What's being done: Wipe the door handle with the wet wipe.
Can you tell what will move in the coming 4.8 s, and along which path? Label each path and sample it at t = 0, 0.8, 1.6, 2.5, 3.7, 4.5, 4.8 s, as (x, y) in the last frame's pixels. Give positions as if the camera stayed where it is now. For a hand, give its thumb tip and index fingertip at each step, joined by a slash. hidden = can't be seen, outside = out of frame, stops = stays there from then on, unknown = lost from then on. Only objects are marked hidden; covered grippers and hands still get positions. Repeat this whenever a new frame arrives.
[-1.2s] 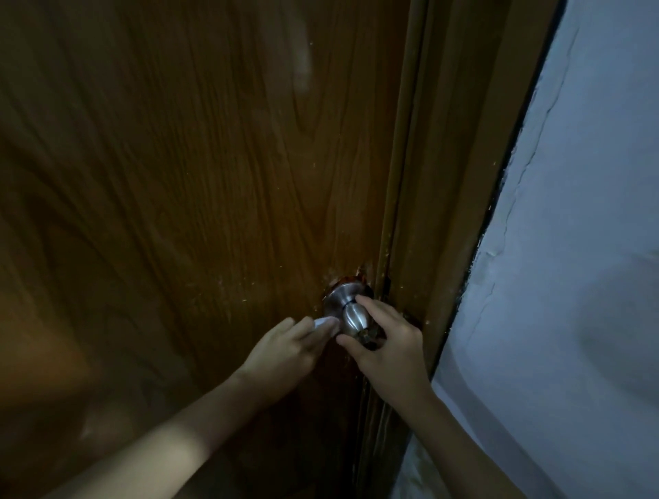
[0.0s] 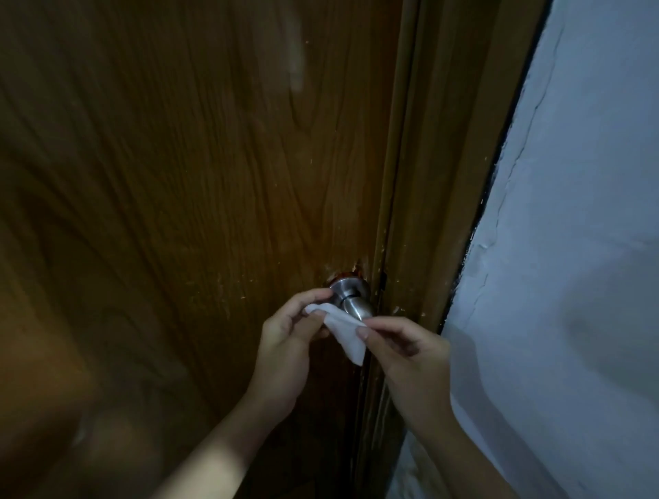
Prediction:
white wet wipe: (344, 329) (363, 326) (342, 305) (346, 310) (364, 314) (363, 329) (365, 349)
left hand: (321, 310)/(337, 292) (345, 319)/(342, 335) (333, 330)/(339, 302) (329, 317)/(333, 296) (338, 334)/(351, 316) (349, 333)/(361, 326) (354, 347)/(367, 346)
right hand: (360, 332)/(359, 320) (396, 297)/(384, 295) (338, 307)/(340, 295) (343, 298)/(347, 295) (344, 344)/(352, 311) (355, 355)/(354, 329) (357, 373)/(353, 344)

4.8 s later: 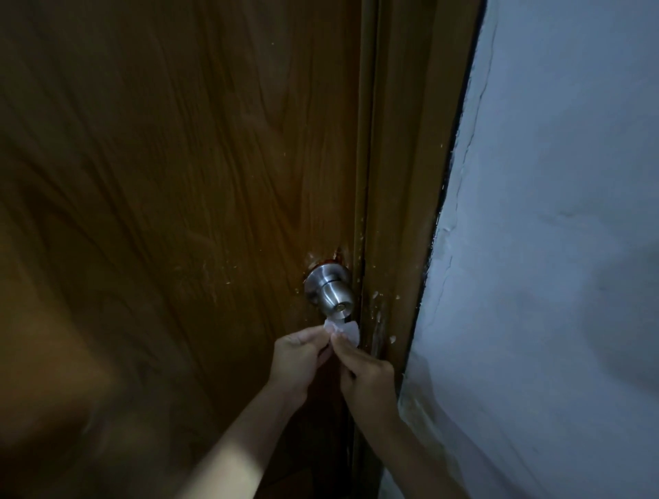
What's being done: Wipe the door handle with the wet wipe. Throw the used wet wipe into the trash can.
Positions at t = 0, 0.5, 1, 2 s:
white wet wipe: (343, 330) (308, 351) (321, 465) hidden
left hand: (333, 329)/(345, 328) (300, 354)/(318, 342) (300, 441)/(310, 412) unknown
right hand: (336, 353)/(332, 326) (318, 367)/(311, 345) (322, 462)/(316, 446) unknown

